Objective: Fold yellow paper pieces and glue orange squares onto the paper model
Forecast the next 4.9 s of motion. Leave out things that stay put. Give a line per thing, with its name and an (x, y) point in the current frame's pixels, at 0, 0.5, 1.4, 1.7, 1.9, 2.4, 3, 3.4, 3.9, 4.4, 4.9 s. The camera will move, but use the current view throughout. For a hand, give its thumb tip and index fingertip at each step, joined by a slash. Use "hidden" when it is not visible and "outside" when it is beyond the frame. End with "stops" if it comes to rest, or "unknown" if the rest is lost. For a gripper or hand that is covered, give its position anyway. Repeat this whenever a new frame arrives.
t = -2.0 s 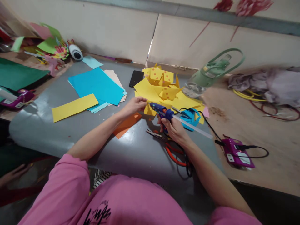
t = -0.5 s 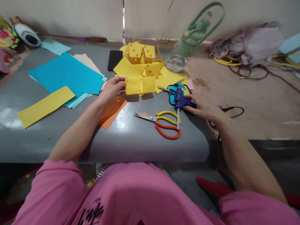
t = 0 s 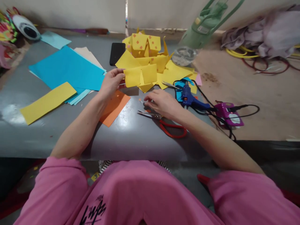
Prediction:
blue hot glue gun: (189, 97) (189, 97) (189, 97) (189, 97) (189, 97) (189, 97) (189, 97) (189, 97) (188, 96) (174, 92) (151, 85)
folded yellow paper model: (140, 76) (141, 77) (138, 83) (137, 81) (137, 82) (137, 82) (137, 78) (139, 75) (142, 84) (146, 84) (140, 81)
small orange paper square: hidden (140, 88) (132, 74) hidden hidden hidden (129, 73) (124, 71) (129, 78) (134, 77) (132, 76)
left hand: (125, 76)/(127, 72) (125, 75)/(128, 71) (131, 76)/(133, 75) (131, 75)/(132, 74) (131, 76)/(132, 74) (132, 77)/(134, 75) (130, 76)/(131, 74) (125, 75)/(125, 72) (128, 82)/(127, 78) (133, 85)/(131, 80) (135, 82)/(132, 81)
right hand: (145, 103)/(144, 103) (141, 100)/(140, 100) (133, 72)/(131, 72) (136, 73)/(131, 72) (139, 77)/(131, 77) (140, 81)/(132, 76) (141, 79)/(134, 71) (159, 99)/(156, 99) (190, 105)/(187, 100) unknown

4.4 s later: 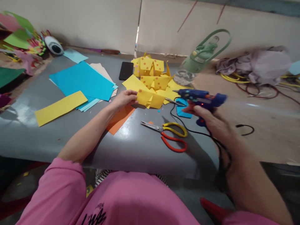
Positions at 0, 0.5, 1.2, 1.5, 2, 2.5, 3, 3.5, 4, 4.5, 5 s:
blue hot glue gun: (175, 108) (157, 101) (155, 101) (156, 101) (156, 102) (156, 102) (156, 103) (174, 104) (188, 110) (188, 112) (188, 112)
folded yellow paper model: (150, 99) (145, 95) (145, 96) (147, 95) (149, 95) stops

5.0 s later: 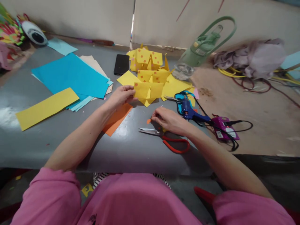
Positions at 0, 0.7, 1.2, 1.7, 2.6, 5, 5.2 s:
folded yellow paper model: (148, 91) (142, 91) (144, 90) (146, 89) (147, 90) (142, 91) (143, 91)
small orange paper square: hidden (142, 91) (141, 92) (140, 92) (140, 93) (133, 90) (133, 90)
right hand: (152, 116)/(154, 119) (143, 90)/(142, 91) (146, 93)/(141, 92) (145, 96)/(140, 93) (146, 98)/(139, 93) unknown

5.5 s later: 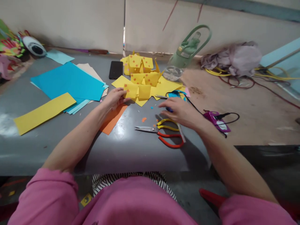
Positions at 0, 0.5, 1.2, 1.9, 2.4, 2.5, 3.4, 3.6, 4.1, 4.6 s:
blue hot glue gun: (170, 109) (183, 113) (169, 109) (152, 104) (151, 104) (151, 104) (151, 105) (151, 105) (152, 104) (189, 110)
left hand: (127, 93)/(127, 90) (128, 92)/(128, 90) (129, 95)/(129, 89) (132, 94)/(132, 89) (132, 95)/(135, 90) (132, 95)/(135, 90) (132, 96)/(135, 90) (132, 96)/(135, 91) (133, 96)/(135, 91) (131, 96)/(131, 92)

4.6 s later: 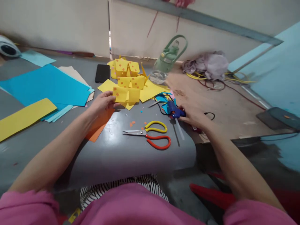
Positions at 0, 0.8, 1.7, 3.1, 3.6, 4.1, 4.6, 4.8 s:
small orange paper square: hidden hidden (135, 116) (124, 100) (124, 101) (124, 102) (123, 98) (121, 98)
right hand: (173, 116)/(176, 112) (134, 122)/(135, 122) (135, 115)/(135, 115) (125, 107)/(124, 101) (126, 109)/(124, 101) (127, 108)/(123, 102) (141, 97)/(144, 86) (141, 99)/(143, 90)

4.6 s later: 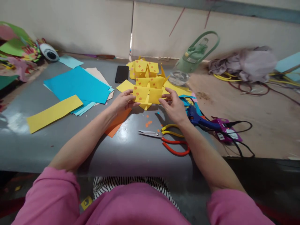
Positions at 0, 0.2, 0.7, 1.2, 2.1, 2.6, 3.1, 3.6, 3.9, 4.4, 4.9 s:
blue hot glue gun: (195, 116) (195, 116) (195, 116) (195, 116) (195, 116) (195, 116) (195, 116) (195, 116) (192, 116) (192, 118) (181, 116)
folded yellow paper model: (148, 95) (147, 97) (146, 104) (140, 112) (134, 99) (133, 101) (133, 105) (133, 105) (133, 106) (135, 107) (135, 108)
left hand: (137, 98)/(138, 92) (138, 100)/(140, 92) (140, 94)/(139, 96) (141, 104)/(139, 107) (133, 91)/(131, 94) (132, 93)/(130, 97) (134, 98)/(132, 102) (134, 97)/(131, 100) (135, 99)/(131, 101) (137, 101)/(133, 103) (136, 101)/(136, 103)
right hand: (159, 99)/(163, 88) (159, 101)/(161, 92) (159, 104)/(159, 96) (158, 106)/(159, 100) (172, 110)/(175, 118) (164, 107)/(167, 109) (172, 116)/(169, 117) (172, 121)/(171, 122) (186, 118)/(182, 116) (197, 124)/(196, 119) unknown

